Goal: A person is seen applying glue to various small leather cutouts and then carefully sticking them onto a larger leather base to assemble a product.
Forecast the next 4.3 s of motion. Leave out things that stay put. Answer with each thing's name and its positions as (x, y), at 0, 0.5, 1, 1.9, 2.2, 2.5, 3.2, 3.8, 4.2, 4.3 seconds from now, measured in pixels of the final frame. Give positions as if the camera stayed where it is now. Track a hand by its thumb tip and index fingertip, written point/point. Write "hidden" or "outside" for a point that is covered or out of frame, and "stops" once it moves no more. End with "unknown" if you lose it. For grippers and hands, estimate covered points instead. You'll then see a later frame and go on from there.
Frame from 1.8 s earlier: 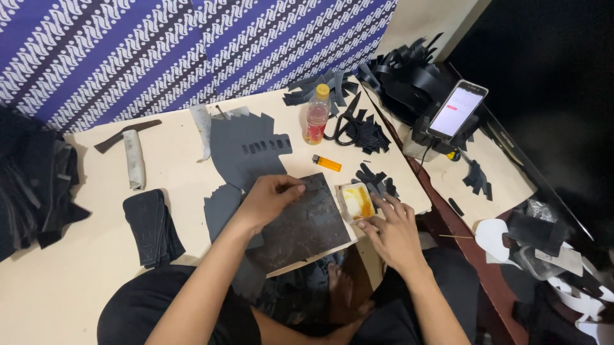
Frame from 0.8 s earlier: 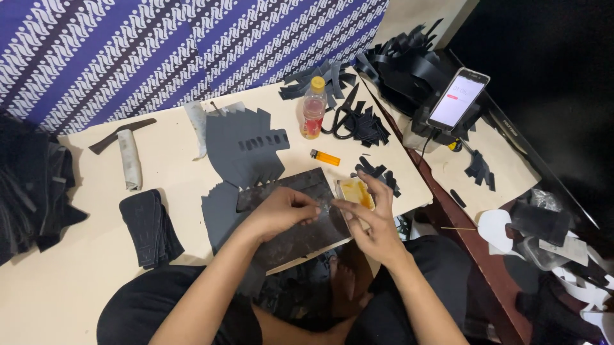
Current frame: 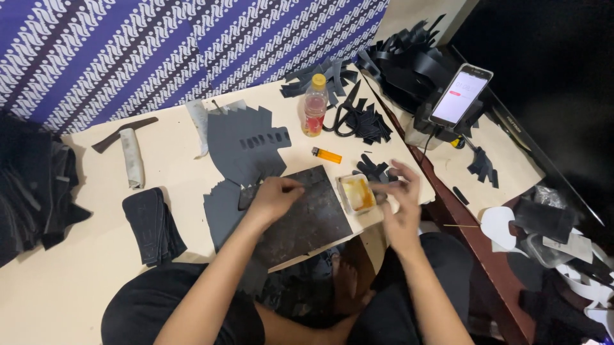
small black leather strip: hidden hidden hidden (392, 186) (351, 188) (337, 196) (323, 189) (323, 187) stops
left hand: (303, 189)/(304, 187) (319, 186)/(316, 186) (316, 191)/(310, 189) (272, 161)/(276, 158) (340, 204)/(333, 170) (338, 200)/(337, 195) (325, 196)/(325, 192) (321, 190)/(323, 188) stops
right hand: (381, 196)/(369, 187) (411, 180)/(411, 165) (411, 177)/(414, 160) (401, 186)/(414, 170) (366, 196)/(369, 163) (350, 201)/(364, 166) (345, 203)/(329, 187) (343, 206)/(326, 187) (347, 200)/(332, 188) (353, 199)/(338, 182)

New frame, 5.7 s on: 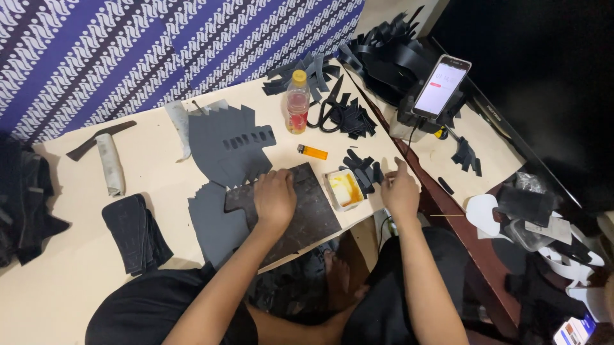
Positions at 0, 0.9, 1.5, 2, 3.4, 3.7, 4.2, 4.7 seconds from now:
small black leather strip: hidden hidden (379, 173) (378, 172) (292, 180) (299, 184) (312, 196) (314, 197)
left hand: (288, 177)/(289, 180) (272, 175)/(269, 177) (268, 174)/(267, 175) (274, 176)/(270, 178) (287, 181)/(289, 178) (294, 186)/(297, 186) (311, 197)/(314, 198) (313, 198)/(314, 199)
right hand: (386, 182)/(395, 160) (351, 176)/(381, 155) (379, 183)/(393, 165) (378, 178)/(389, 161) (339, 202)/(344, 198) (344, 203)/(358, 209) (330, 208)/(315, 196) (334, 209)/(315, 198)

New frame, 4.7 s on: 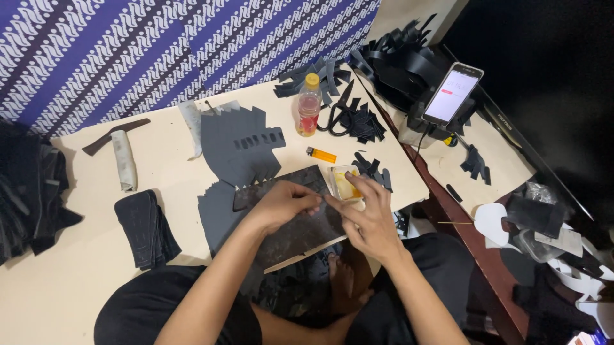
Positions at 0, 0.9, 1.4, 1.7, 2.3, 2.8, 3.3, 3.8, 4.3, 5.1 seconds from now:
small black leather strip: (322, 198) (304, 193) (308, 188) (310, 186) hidden hidden (303, 189) stops
stack of curved gray leather cutouts: (220, 216) (220, 216) (220, 216) (220, 216) (220, 216) (220, 216) (223, 225) (224, 223) (219, 223) (159, 168)
left hand: (322, 200)/(323, 201) (300, 197)/(302, 193) (305, 195)/(302, 196) (302, 190)/(297, 186) (349, 206)/(335, 166) (346, 216)/(336, 157) (245, 227)/(205, 230) (245, 225)/(205, 234) (250, 224)/(202, 225) (170, 149)/(148, 157)
right hand: (344, 211)/(325, 200) (400, 186)/(395, 173) (403, 183)/(405, 167) (382, 192)/(382, 179) (372, 202)/(362, 187) (381, 206)/(385, 192) (364, 203)/(373, 184) (301, 224)/(306, 197) (250, 244)/(261, 208) (261, 237)/(270, 199)

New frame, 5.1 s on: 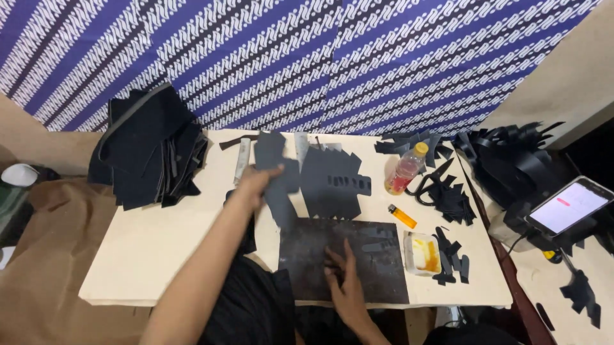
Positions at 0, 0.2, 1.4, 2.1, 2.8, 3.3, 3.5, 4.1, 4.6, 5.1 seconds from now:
small black leather strip: (374, 233) (374, 233) (374, 233) (374, 233) (374, 233) (367, 227) (363, 228) (346, 248) (340, 234) (335, 285)
large dark leather base piece: (329, 183) (329, 183) (326, 183) (312, 155) (402, 270) (460, 280) (461, 278) (409, 289) (366, 294) (350, 295)
left hand: (284, 167)/(263, 166) (277, 156)/(270, 164) (308, 180)/(300, 169) (309, 161)/(300, 159) (399, 289)/(405, 282) (364, 225)/(364, 220) (361, 233)/(360, 226) (345, 254)/(345, 250) (345, 234)/(334, 239) (340, 293)/(329, 285)
right hand: (329, 269)/(348, 238) (327, 270)/(346, 240) (366, 280)/(378, 257) (432, 253)/(443, 235) (410, 271)/(418, 217) (477, 273)/(480, 254) (475, 269)/(486, 240) (415, 280)/(423, 266) (374, 291)/(378, 282) (387, 268)/(373, 269)

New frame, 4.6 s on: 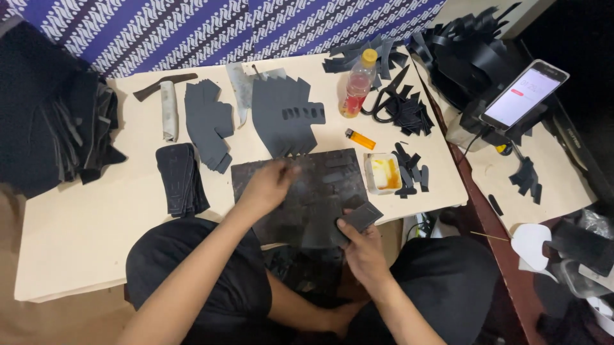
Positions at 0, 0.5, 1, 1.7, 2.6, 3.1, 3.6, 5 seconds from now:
small black leather strip: (296, 171) (302, 220) (308, 208) stops
large dark leather base piece: (331, 224) (316, 228) (308, 227) (308, 225) (308, 223) stops
left hand: (300, 169)/(291, 176) (307, 228)/(296, 222) (298, 211)/(294, 214) (297, 209)/(292, 213) (296, 208)/(290, 212) (295, 208)/(290, 210) (294, 208)/(286, 207) (299, 212)/(295, 204)
right hand: (339, 220)/(342, 210) (348, 195)/(336, 198) (321, 210)/(318, 206) (319, 204)/(320, 203) (318, 204)/(320, 204) (319, 203)/(322, 204) (320, 204)/(325, 202) (320, 210)/(319, 195)

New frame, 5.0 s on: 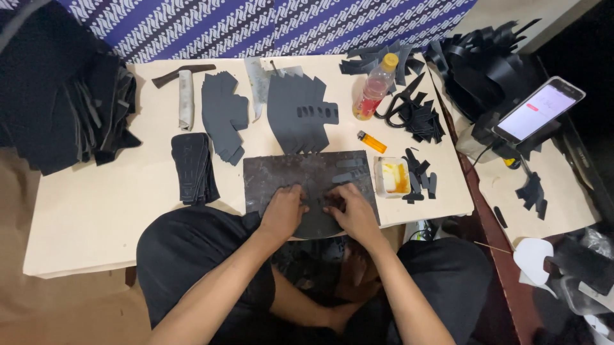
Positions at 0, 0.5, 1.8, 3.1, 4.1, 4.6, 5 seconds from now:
small black leather strip: (316, 202) (319, 192) (326, 193) (325, 197) stops
left hand: (305, 209)/(301, 201) (309, 198)/(307, 189) (329, 200)/(326, 190) (326, 203)/(324, 203) (324, 203)/(325, 203) (321, 195)/(326, 200) (323, 199)/(330, 203)
right hand: (327, 208)/(326, 194) (331, 206)/(339, 177) (334, 200)/(342, 168) (331, 205)/(335, 172) (332, 201)/(338, 168) (343, 184)/(336, 169) (330, 202)/(335, 175)

